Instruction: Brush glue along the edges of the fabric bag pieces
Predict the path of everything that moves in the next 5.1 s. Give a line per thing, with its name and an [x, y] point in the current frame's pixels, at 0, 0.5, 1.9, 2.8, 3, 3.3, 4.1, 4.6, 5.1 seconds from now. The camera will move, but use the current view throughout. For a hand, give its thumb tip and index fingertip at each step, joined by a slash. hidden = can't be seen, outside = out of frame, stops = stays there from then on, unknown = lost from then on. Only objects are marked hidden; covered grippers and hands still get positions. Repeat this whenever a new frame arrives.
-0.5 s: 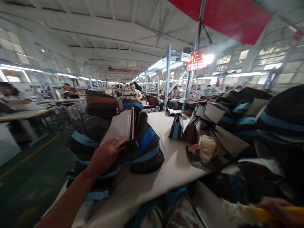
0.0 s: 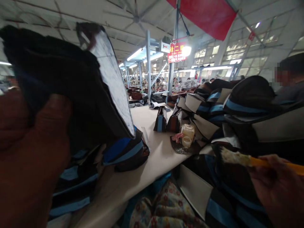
yellow-handled glue brush: hidden [202, 128] [199, 122] [189, 125] [187, 129] [183, 130] [181, 128] [183, 146] [188, 126]
dark bag piece with patterned lining: [127, 137] [172, 143] [168, 145] [172, 147] [172, 148] [171, 147] [170, 146] [167, 154] [165, 157]

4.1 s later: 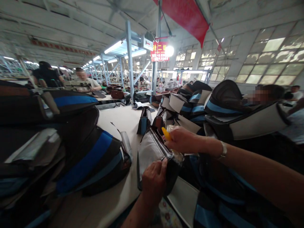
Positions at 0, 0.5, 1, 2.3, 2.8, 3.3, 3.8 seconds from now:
yellow-handled glue brush: [167, 136] [170, 159] [177, 136] [184, 149] [167, 155] [163, 148] [175, 143]
dark bag piece with patterned lining: [156, 158] [152, 172] [149, 177] [158, 172] [148, 164] [151, 164] [154, 164]
left hand: [163, 167]/[167, 159] [145, 169]/[146, 162] [143, 161]/[147, 156] [150, 133]/[151, 129] [144, 182]/[141, 167] [154, 166]/[153, 173] [156, 169]/[159, 170]
right hand: [167, 142]/[175, 145] [171, 148]/[170, 153] [177, 129]/[179, 134] [186, 144]/[187, 148] [172, 149]/[174, 155] [158, 150]/[161, 152] [164, 146]/[168, 150]

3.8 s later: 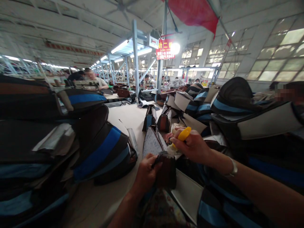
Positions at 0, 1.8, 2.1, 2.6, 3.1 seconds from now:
yellow-handled glue brush: [180, 139] [156, 172] [166, 149] [159, 135] [169, 140]
dark bag piece with patterned lining: [159, 158] hidden [147, 170] [149, 175] [150, 174]
right hand: [170, 141]/[173, 145] [157, 156]/[157, 165] [166, 139]/[168, 144] [147, 137]/[150, 144] [166, 138]/[167, 142]

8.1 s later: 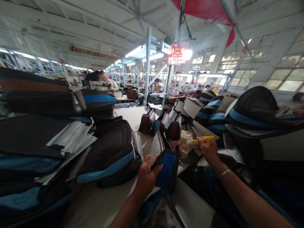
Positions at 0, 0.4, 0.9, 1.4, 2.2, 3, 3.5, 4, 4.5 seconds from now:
yellow-handled glue brush: [200, 140] [184, 141] [185, 144] [197, 144] [177, 140] [178, 178] [199, 153] [161, 154] [227, 122]
dark bag piece with royal blue stripe: [163, 161] [169, 161] [171, 162] [170, 163] [169, 163] [155, 168] [163, 184] [165, 190] [177, 185]
left hand: [162, 164]/[162, 154] [169, 162]/[168, 153] [171, 164]/[170, 155] [170, 165]/[171, 155] [174, 170]/[179, 164] [160, 196]/[150, 180] [153, 171]/[152, 161] [153, 170]/[152, 160] [166, 151]/[170, 148]
right hand: [198, 136]/[198, 141] [182, 142]/[182, 145] [182, 145]/[183, 147] [191, 144]/[192, 148] [174, 146]/[178, 148] [180, 167]/[179, 174] [196, 146]/[196, 156] [160, 151]/[160, 154] [230, 119]/[227, 123]

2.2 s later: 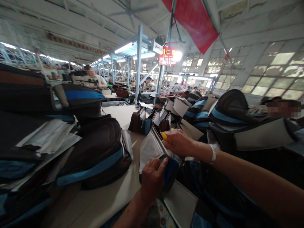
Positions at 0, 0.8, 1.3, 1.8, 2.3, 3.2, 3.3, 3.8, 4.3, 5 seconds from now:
yellow-handled glue brush: [165, 137] [165, 171] [182, 145] [148, 148] [207, 119] [168, 156] [169, 155] [166, 146] [172, 149] [176, 145]
dark bag piece with royal blue stripe: [158, 158] [144, 165] [151, 178] [153, 182] [163, 175] [144, 166] [145, 165] [149, 162] [150, 163] [148, 166]
left hand: [162, 165]/[167, 159] [148, 190]/[138, 176] [141, 166]/[140, 157] [141, 165]/[140, 156] [153, 146]/[158, 142] [144, 197]/[141, 176] [145, 188]/[145, 180] [152, 173]/[155, 171] [154, 170]/[155, 172] [155, 172]/[160, 164]
right hand: [163, 142]/[166, 144] [167, 161]/[166, 167] [179, 138]/[180, 148] [147, 145]/[148, 148] [210, 116]/[207, 120] [173, 151]/[175, 157] [175, 148]/[176, 154] [161, 146]/[164, 151] [166, 149]/[165, 152] [167, 145]/[170, 150]

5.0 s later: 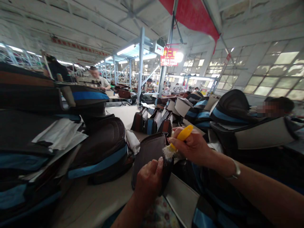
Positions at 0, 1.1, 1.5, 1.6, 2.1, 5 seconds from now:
yellow-handled glue brush: [178, 141] [167, 170] [156, 177] [160, 170] [165, 137] hidden
dark bag piece with royal blue stripe: [152, 161] [151, 168] [147, 176] [147, 179] [155, 181] [174, 117]
left hand: [158, 168]/[163, 160] [137, 159]/[137, 156] [143, 163]/[140, 165] [141, 162]/[141, 168] [144, 164]/[144, 168] [81, 169]/[81, 180]
right hand: [169, 141]/[173, 146] [169, 159]/[170, 162] [160, 164]/[161, 166] [163, 156]/[165, 158] [159, 132]/[159, 139] unknown

